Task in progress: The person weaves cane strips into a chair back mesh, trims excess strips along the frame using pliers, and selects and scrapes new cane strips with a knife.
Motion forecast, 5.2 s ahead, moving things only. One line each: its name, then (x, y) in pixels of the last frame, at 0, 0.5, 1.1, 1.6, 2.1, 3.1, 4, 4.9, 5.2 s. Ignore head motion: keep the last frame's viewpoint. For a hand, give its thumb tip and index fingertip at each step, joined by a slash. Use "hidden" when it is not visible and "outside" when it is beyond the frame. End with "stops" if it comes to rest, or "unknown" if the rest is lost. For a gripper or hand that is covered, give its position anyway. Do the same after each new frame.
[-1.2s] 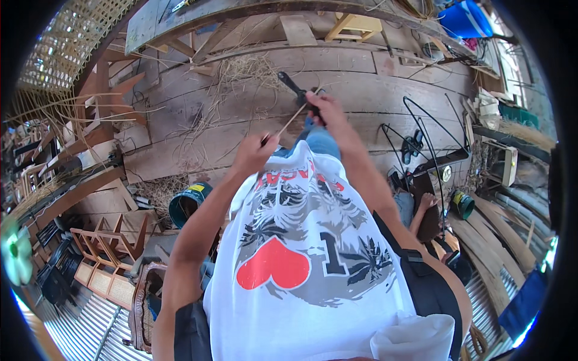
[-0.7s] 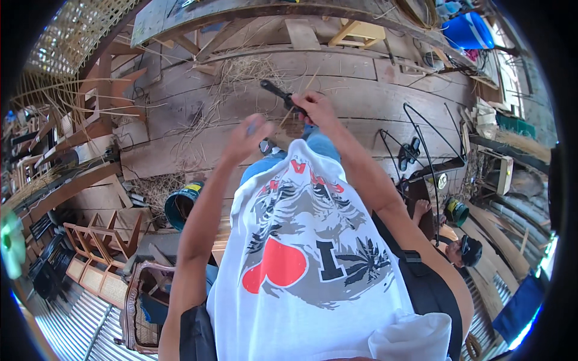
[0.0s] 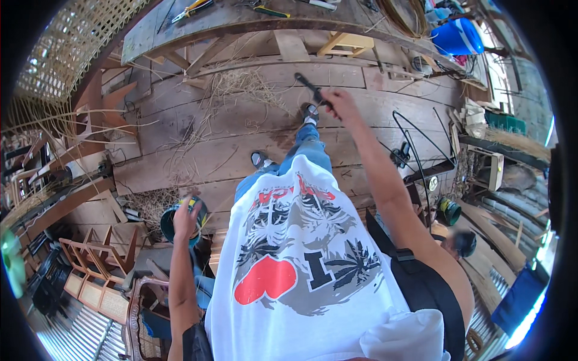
black knife: (313, 90) (276, 104) (265, 103) (361, 65) (328, 17) outside outside stops
long thin cane strip: (257, 144) (274, 125) (278, 100) (186, 185) (169, 150) (79, 238) (145, 203) (124, 221) (148, 188)
small metal weaving tool: (191, 205) (212, 173) (247, 126) (214, 145) (169, 174) (68, 265) hidden hidden hidden
left hand: (185, 205)/(178, 197) (246, 141)/(241, 150) (240, 128)/(240, 130) (178, 199)/(183, 201) (151, 179)/(145, 171) (66, 264)/(67, 260) (91, 281)/(92, 278) (88, 275)/(90, 276) (83, 283)/(83, 280)
right hand: (304, 94)/(308, 103) (275, 105)/(278, 114) (257, 109)/(262, 117) (333, 73)/(331, 83) (329, 19)/(330, 22) (211, 19)/(214, 8) (251, 109)/(252, 110) (260, 101)/(260, 101) (340, 84)/(338, 79)

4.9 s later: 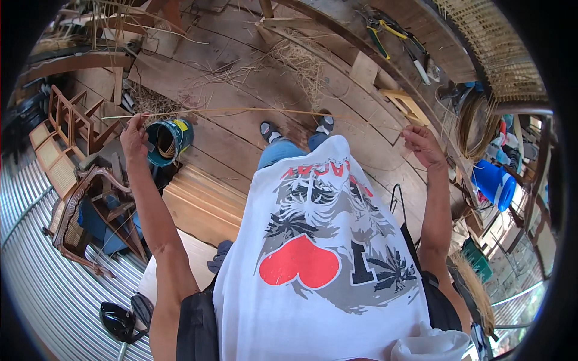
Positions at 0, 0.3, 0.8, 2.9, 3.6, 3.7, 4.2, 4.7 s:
long thin cane strip: (253, 110) (287, 109) (271, 108) (323, 99) (388, 107) (368, 106) (349, 120) (329, 134)
whitish wax block: (433, 70) (433, 70) (433, 70) (435, 95) (353, 112) (335, 114) (475, 249) hidden
small metal weaving tool: hidden hidden hidden (305, 114) (348, 122) (324, 123) (314, 128) (304, 133)
left hand: (122, 116)/(123, 118) (103, 119)/(106, 117) (227, 101)/(232, 94) (298, 111)/(292, 118) (344, 107)/(334, 112) (325, 109)/(315, 115) (202, 160)/(196, 158) (294, 122)/(292, 123)
right hand: (391, 135)/(390, 135) (411, 155)/(412, 152) (375, 136)/(384, 127) (430, 89)/(419, 82) (343, 100)/(336, 97) (331, 98)/(321, 100) (474, 215)/(473, 204) (330, 114)/(330, 114)

